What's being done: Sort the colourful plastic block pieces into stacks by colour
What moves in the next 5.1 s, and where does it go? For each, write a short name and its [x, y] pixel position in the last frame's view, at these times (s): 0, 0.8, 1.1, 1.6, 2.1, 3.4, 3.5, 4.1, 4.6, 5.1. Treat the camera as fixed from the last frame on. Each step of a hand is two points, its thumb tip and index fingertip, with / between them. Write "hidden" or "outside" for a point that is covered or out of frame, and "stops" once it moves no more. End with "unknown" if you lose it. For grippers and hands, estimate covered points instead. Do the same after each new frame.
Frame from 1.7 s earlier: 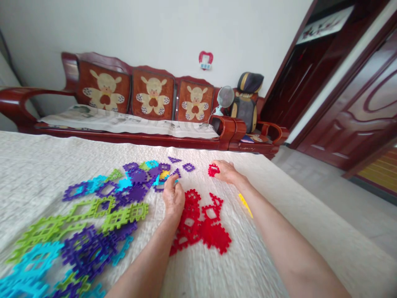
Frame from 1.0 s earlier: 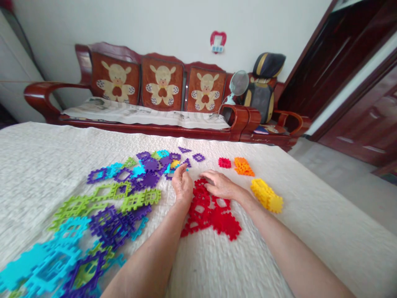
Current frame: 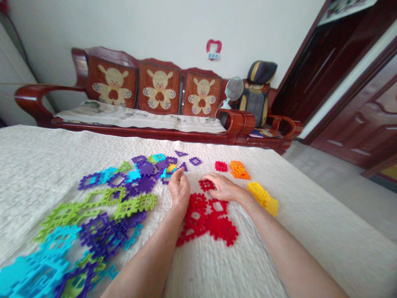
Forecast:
red square lattice piece: [207, 185] [220, 164] [221, 164] [221, 164] [221, 164] [221, 164] [221, 164] [221, 164] hidden hidden
red square lattice piece: hidden hidden hidden hidden [200, 202] [209, 178] [213, 175] [216, 182] [221, 163] [222, 164]
red triangle piece: hidden hidden hidden [200, 200] [209, 182] [207, 186] stops
right hand: [212, 191]/[201, 182] [223, 168]/[219, 161] [211, 187]/[204, 178] [203, 206]/[199, 196] [213, 187]/[207, 180] [213, 182]/[205, 181] [217, 179]/[209, 178] [221, 189]/[213, 178] [228, 166]/[222, 159] [223, 178]/[217, 172]

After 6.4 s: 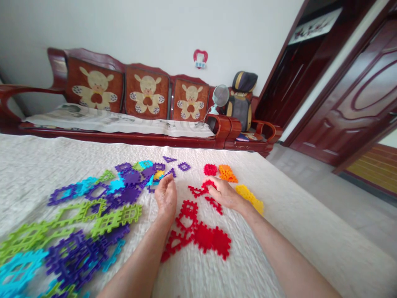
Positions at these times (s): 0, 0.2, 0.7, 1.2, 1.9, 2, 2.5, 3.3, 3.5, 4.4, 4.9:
red square frame piece: [208, 185] [210, 180] [212, 185] [216, 187] [211, 170] [211, 170] [210, 169] [210, 170] [210, 170] [210, 170] hidden
red square lattice piece: [189, 209] [189, 209] [189, 209] [189, 209] [189, 209] [189, 209] [189, 209] [189, 209] [189, 209] [193, 205] [210, 170]
right hand: [210, 186]/[202, 182] [211, 181]/[206, 173] [214, 182]/[211, 179] [218, 183]/[214, 184] [216, 170]/[214, 170] [216, 170]/[214, 170] [216, 171]/[215, 171] [196, 202]/[192, 201] [195, 204]/[195, 206] [200, 202]/[195, 201] [218, 173]/[214, 172]

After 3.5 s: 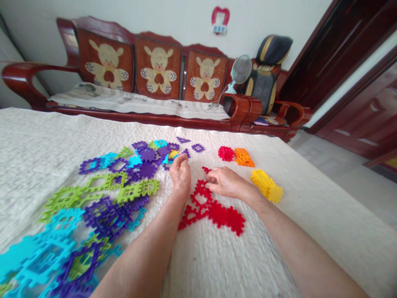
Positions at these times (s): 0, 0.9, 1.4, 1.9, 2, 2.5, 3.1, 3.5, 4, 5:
red square lattice piece: [203, 187] [208, 185] [226, 153] stops
red square frame piece: [201, 199] [201, 199] [201, 199] [201, 199] [201, 199] [201, 199] [212, 187] [224, 166] [224, 174] [229, 164]
right hand: [209, 185]/[210, 186] [215, 182]/[210, 181] [235, 156]/[230, 155] [235, 156]/[230, 152] [235, 156]/[231, 150] [215, 175]/[210, 174] [214, 181]/[214, 181] [230, 167]/[229, 169] [227, 180]/[228, 175] [228, 171]/[227, 163]

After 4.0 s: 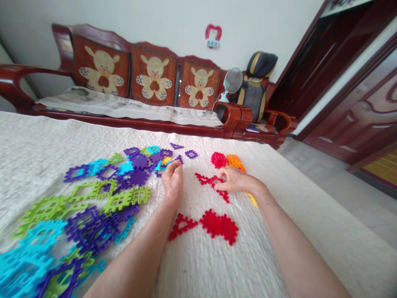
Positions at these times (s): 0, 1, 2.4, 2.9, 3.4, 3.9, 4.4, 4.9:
red square frame piece: [216, 180] [220, 170] [219, 162] stops
solid red square piece: [228, 229] [228, 229] [228, 229] [228, 229] [228, 229] [228, 229] [230, 228] [237, 218]
red triangle piece: [182, 224] [182, 224] [182, 224] [188, 227] [194, 187] stops
left hand: [181, 166]/[180, 162] [182, 166]/[181, 163] [182, 168]/[183, 165] [192, 207]/[192, 192] [191, 190]/[193, 179] [183, 180]/[186, 175] stops
right hand: [219, 186]/[220, 181] [220, 177]/[219, 169] [222, 186]/[217, 182] [226, 215]/[223, 209] [233, 207]/[227, 205] [234, 208]/[231, 210] [228, 236]/[223, 219] [237, 220]/[230, 208]

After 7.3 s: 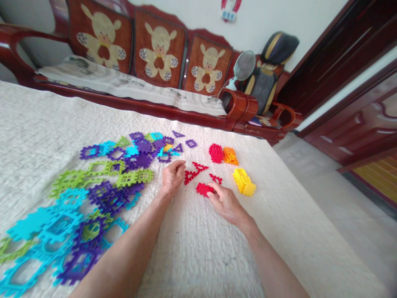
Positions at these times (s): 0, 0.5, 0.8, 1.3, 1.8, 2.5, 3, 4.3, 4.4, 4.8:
solid red square piece: [204, 190] [206, 188] [218, 164] [217, 160] stops
red triangle piece: [200, 167] [200, 167] [200, 167] [200, 167] [200, 167] [187, 171] [190, 171] [175, 194] [175, 193] [178, 197]
red triangle piece: [216, 179] [216, 179] [216, 179] [216, 179] [215, 178] [190, 175] [192, 176] [176, 203] [175, 201] [180, 203]
red triangle piece: [190, 175] [190, 175] [190, 175] [190, 175] [189, 176] [186, 173] [188, 174] [171, 202] [171, 200] [174, 203]
left hand: [182, 166]/[185, 163] [182, 166]/[185, 163] [183, 167]/[186, 164] [183, 167]/[186, 164] [181, 166]/[184, 162] [180, 169]/[188, 164] [183, 170]/[190, 168] [170, 203]/[176, 195] [170, 206]/[176, 194] [168, 207]/[175, 189]
right hand: [209, 194]/[204, 189] [212, 189]/[208, 180] [223, 166]/[219, 161] [223, 161]/[219, 158] [213, 176]/[212, 166] [189, 177]/[187, 166] [191, 175]/[186, 169] [179, 202]/[170, 195] [179, 202]/[171, 195] [181, 202]/[176, 192]

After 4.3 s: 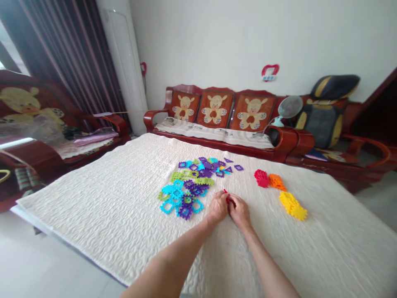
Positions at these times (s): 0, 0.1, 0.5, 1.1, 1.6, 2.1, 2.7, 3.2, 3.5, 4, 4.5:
red triangle piece: [228, 198] [228, 197] [231, 201] [230, 196] [247, 198] stops
red triangle piece: [231, 201] [230, 199] [233, 201] [238, 200] [255, 208] [258, 208] [272, 207] [260, 201] [262, 206] [263, 198] [265, 182]
red triangle piece: [227, 200] [227, 199] [229, 202] [227, 199] [246, 209] stops
left hand: [226, 200]/[230, 196] [226, 202]/[231, 196] [225, 203]/[230, 192] [221, 200]/[227, 193] [234, 193]/[238, 187] [233, 185]/[236, 183] stops
right hand: [232, 201]/[226, 196] [232, 201]/[226, 196] [234, 201]/[230, 195] [237, 200]/[235, 195] [261, 200]/[259, 196] [258, 209]/[255, 202] [276, 209]/[275, 198] [270, 206]/[256, 193] [269, 210]/[263, 202] [268, 199]/[263, 197] [269, 184]/[265, 183]

